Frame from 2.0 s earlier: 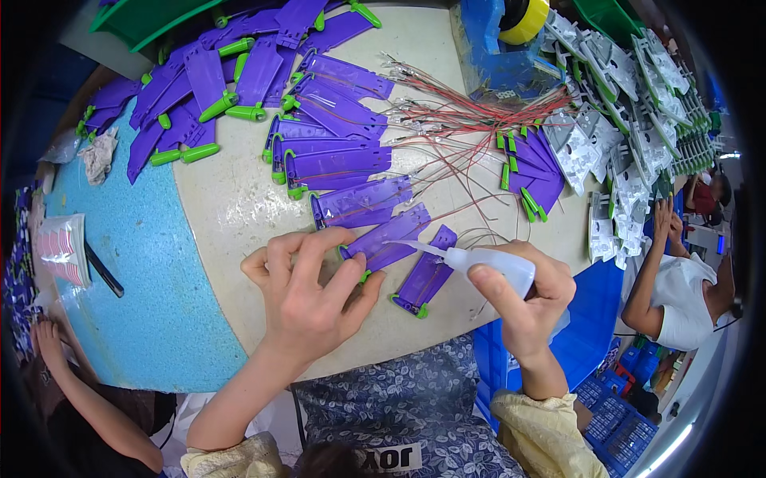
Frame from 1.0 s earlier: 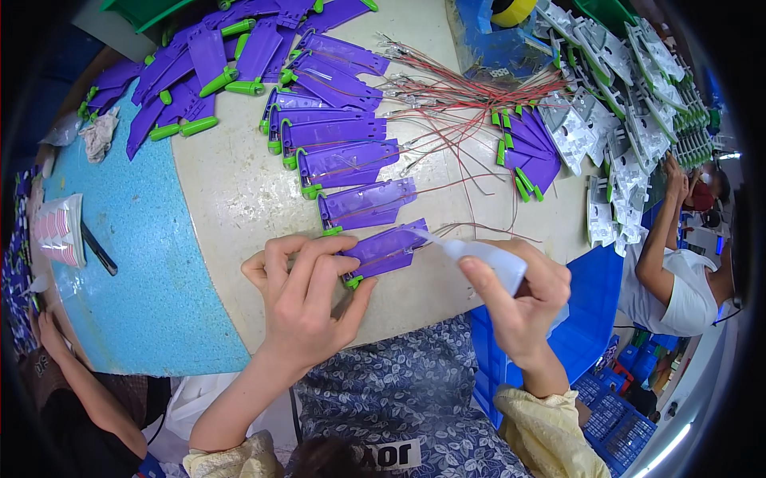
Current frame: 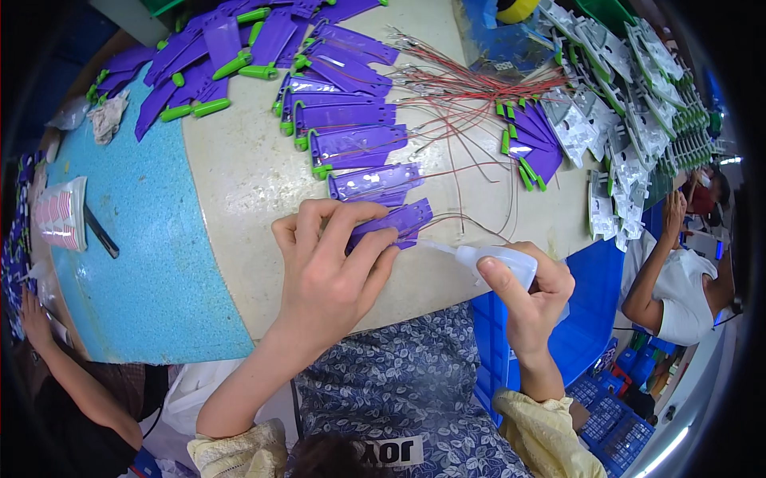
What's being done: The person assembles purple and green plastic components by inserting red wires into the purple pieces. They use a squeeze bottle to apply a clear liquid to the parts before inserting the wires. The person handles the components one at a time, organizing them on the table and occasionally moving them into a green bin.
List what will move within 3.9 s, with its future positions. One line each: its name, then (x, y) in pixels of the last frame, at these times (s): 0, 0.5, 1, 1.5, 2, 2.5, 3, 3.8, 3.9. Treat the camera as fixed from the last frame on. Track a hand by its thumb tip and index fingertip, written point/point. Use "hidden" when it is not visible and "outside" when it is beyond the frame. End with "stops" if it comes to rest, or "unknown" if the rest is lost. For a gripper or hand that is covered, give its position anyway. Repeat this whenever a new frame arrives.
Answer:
translucent squeeze bottle: (500, 264) (506, 257) (505, 269) (448, 268) (433, 215) (411, 165) (375, 128) (339, 81) (339, 75)
left hand: (379, 255)/(385, 236) (375, 227)/(378, 217) (337, 319)/(346, 312) (313, 306)/(311, 296) (258, 259)/(250, 237) (246, 216)/(241, 191) (246, 168)/(251, 140) stops
right hand: (480, 262)/(483, 256) (480, 258)/(487, 252) (472, 276)/(479, 260) (422, 279)/(439, 257) (407, 226)/(428, 206) (389, 186)/(410, 160) (359, 160)/(390, 123) (336, 114)/(361, 76) (335, 113)/(362, 74)

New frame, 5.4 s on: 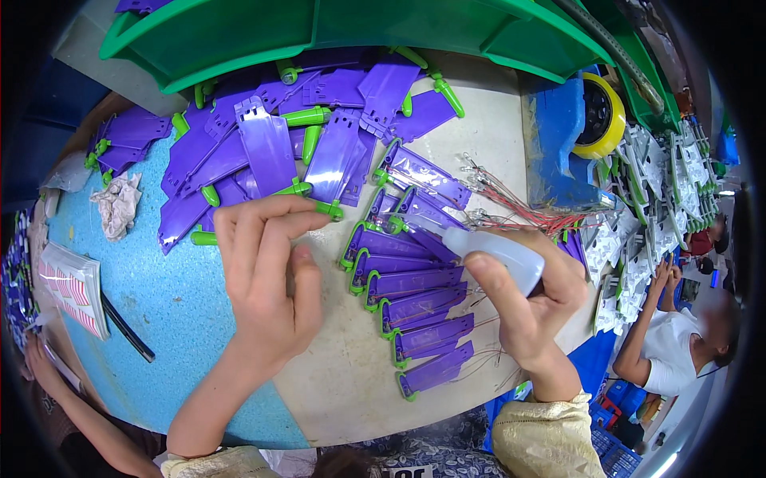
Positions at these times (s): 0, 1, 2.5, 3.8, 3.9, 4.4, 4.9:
translucent squeeze bottle: (497, 256) (510, 98) stops
purple wing half with wires: (436, 370) (436, 370) (413, 382) (436, 369) (420, 370) (420, 367) (248, 396)
purple cover with green tip: hidden hidden (413, 394) (442, 381) (426, 383) (427, 376) (245, 407)
left hand: (292, 249)/(310, 223) (340, 393)/(340, 380) (385, 407)/(359, 361) (451, 388)/(448, 368) (442, 387)/(439, 370) (438, 375)/(437, 365) (233, 407)/(236, 379)
right hand: (458, 264)/(478, 241) (514, 159)/(550, 125) (441, 396)/(449, 357) (483, 379)/(488, 358) (506, 367)/(510, 355) (512, 357)/(522, 345) (211, 321)/(190, 284)

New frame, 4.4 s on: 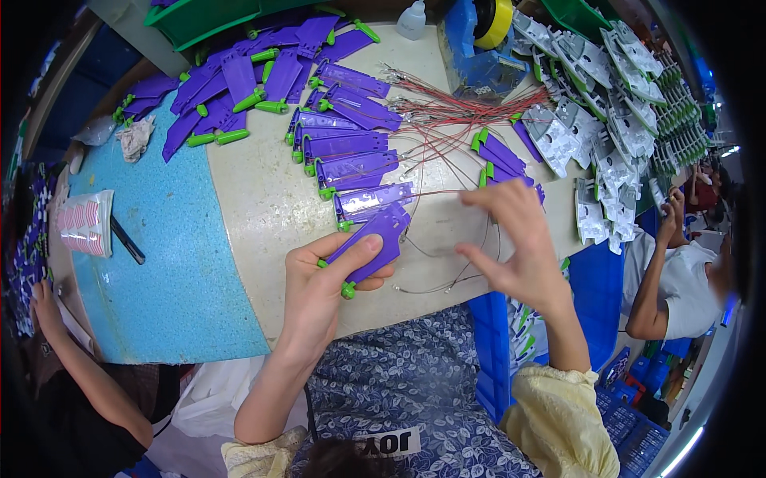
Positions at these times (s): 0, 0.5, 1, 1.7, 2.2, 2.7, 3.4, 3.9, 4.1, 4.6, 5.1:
crumpled white rag: (135, 137) (135, 137) (169, 292) (154, 150) stops
purple wing half with wires: (369, 249) (222, 286) (213, 282) (363, 299) (344, 299) (369, 308) (347, 279) (359, 280) (359, 286) (368, 244) (379, 256)
purple wing half with wires: (373, 201) (373, 201) (373, 201) (373, 201) (373, 201) (373, 201) (379, 223) (377, 228) (367, 238) (378, 252) (377, 264)
purple cover with green tip: (369, 245) (206, 290) (188, 291) hidden hidden hidden hidden hidden hidden hidden hidden
purple cover with green tip: hidden hidden hidden hidden (493, 138) (394, 226) (374, 222) (377, 226) (368, 235) (377, 255) (376, 267)
left hand: (374, 235)/(381, 239) (193, 283)/(202, 263) (172, 289)/(179, 264) (361, 304)/(356, 300) (348, 307)/(350, 296) (349, 322)/(357, 303) (328, 301)/(336, 290) (340, 300)/(343, 290) (341, 300)/(344, 288) (365, 269)/(352, 252) (383, 279)/(377, 256)
right hand: (469, 237)/(471, 215) (184, 177)/(175, 149) (178, 300)/(157, 296) (464, 291)/(469, 274) (504, 149)/(506, 141) (422, 244)/(407, 233) (545, 222)/(546, 229) (454, 180)/(459, 163) (373, 248)/(361, 225) (366, 272)/(384, 229) (399, 264)/(404, 244)

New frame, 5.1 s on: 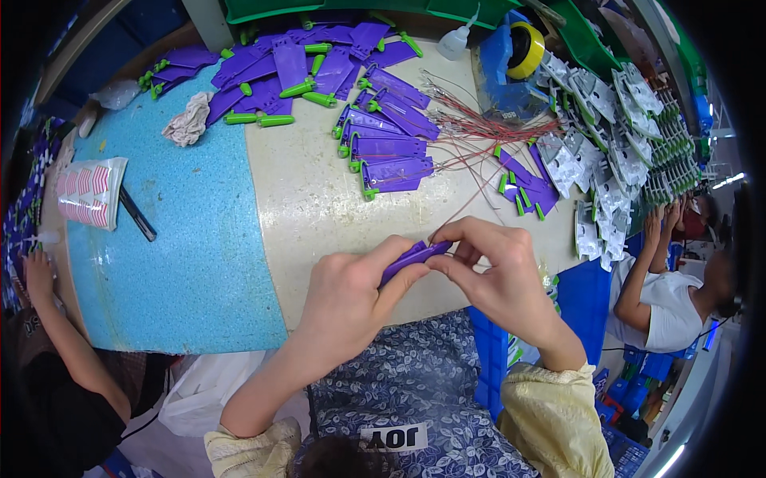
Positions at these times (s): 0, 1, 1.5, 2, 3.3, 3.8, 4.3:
purple wing half with wires: (405, 256) (385, 289) hidden hidden hidden hidden hidden
purple wing half with wires: (414, 259) (395, 261) (433, 292) (348, 208) hidden hidden hidden
purple wing half with wires: (397, 174) (397, 174) (397, 174) (380, 177) (383, 249) (407, 260) (391, 261)
purple cover with green tip: (415, 262) (394, 260) (419, 294) (347, 210) hidden hidden hidden
purple cover with green tip: hidden hidden hidden hidden (386, 251) (407, 263) (389, 259)
left hand: (421, 273)/(413, 253) (402, 247)/(408, 264) (415, 277)/(421, 312) (348, 206)/(342, 195) (369, 260)/(353, 235) (393, 278)/(394, 251) (404, 255)/(404, 264)
right hand: (438, 260)/(443, 242) (462, 251)/(463, 247) (488, 223)/(490, 226) (406, 220)/(415, 192) (369, 267)/(386, 227) (431, 257)/(442, 244) (468, 253)/(475, 252)

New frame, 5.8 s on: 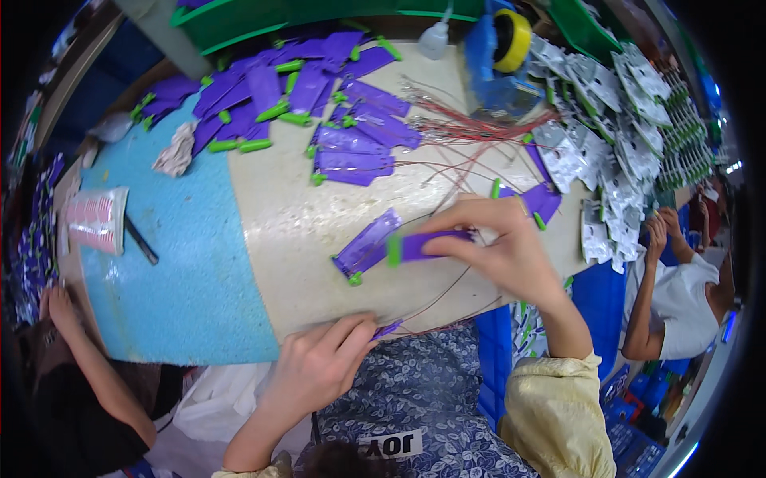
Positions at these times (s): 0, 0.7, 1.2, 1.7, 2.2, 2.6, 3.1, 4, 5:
purple wing half with wires: (367, 245) (377, 272) (397, 284) (368, 286) (298, 286) (360, 320) hidden hidden hidden
purple wing half with wires: (353, 166) (353, 166) (353, 166) (353, 166) (353, 166) (353, 166) (367, 250) (389, 268) (336, 282)
purple cover with green tip: (425, 246) (373, 278) (393, 290) (368, 284) hidden hidden hidden hidden hidden
purple cover with green tip: hidden hidden hidden hidden (510, 198) (473, 194) (364, 248) (387, 272) (335, 282)
left hand: (367, 343)/(369, 328) (361, 294)/(341, 255) (386, 307)/(379, 274) (372, 278)/(375, 290) (306, 288)/(301, 277) (347, 333)/(344, 322) (346, 313)/(340, 304) (375, 286)/(356, 261) (344, 277)/(345, 282)
right hand: (434, 247)/(431, 231) (364, 292)/(382, 254) (416, 281)/(422, 259) (406, 334)/(407, 332) (505, 206)/(512, 182) (468, 214)/(471, 194) (368, 260)/(355, 238) (376, 275)/(392, 257) (386, 205)/(383, 175)

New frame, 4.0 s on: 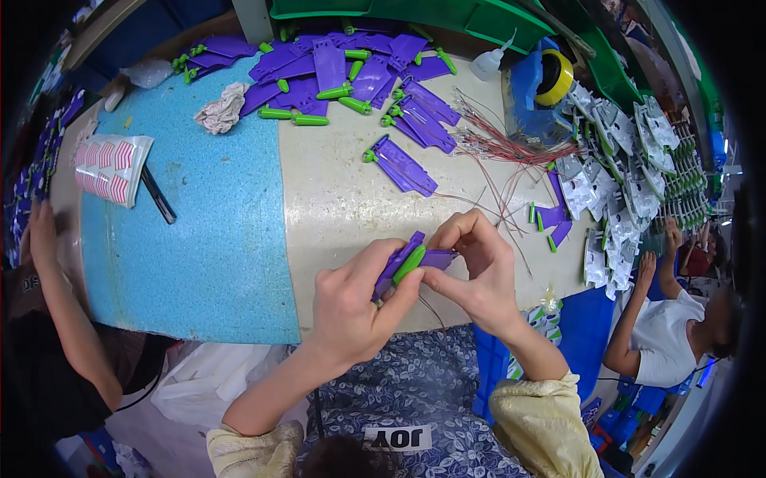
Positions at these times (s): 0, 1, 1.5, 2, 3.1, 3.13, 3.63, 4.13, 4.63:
purple wing half with wires: (429, 259) (369, 269) hidden hidden hidden hidden hidden hidden hidden
purple wing half with wires: (402, 166) (402, 166) (402, 236) (391, 252) (415, 275) (416, 274) (363, 261) hidden hidden
purple wing half with wires: (425, 124) (425, 124) (425, 124) (425, 124) (425, 124) (425, 124) (425, 124) (415, 224) (412, 234)
purple cover with green tip: (430, 262) (372, 267) hidden hidden hidden hidden hidden hidden hidden
purple cover with green tip: hidden hidden (546, 218) (392, 249) (419, 277) (421, 276) (368, 258) hidden hidden
purple cover with green tip: hidden hidden hidden (542, 209) (542, 209) (542, 209) (542, 209) (545, 209) (431, 221)
left hand: (418, 274)/(403, 247) (383, 263)/(379, 269) (370, 252)/(367, 236) (371, 312)/(365, 300) (423, 286)/(420, 266) (427, 284)/(425, 265) (381, 252)/(383, 261) (398, 262)/(392, 243) (378, 305)/(377, 290)
right hand: (418, 264)/(434, 249) (427, 202)/(432, 173) (546, 228)/(547, 206) (405, 261)/(391, 233) (443, 277)/(444, 255) (444, 278)/(444, 253) (434, 231)/(441, 218) (534, 219)/(538, 197) (427, 222)/(426, 213)

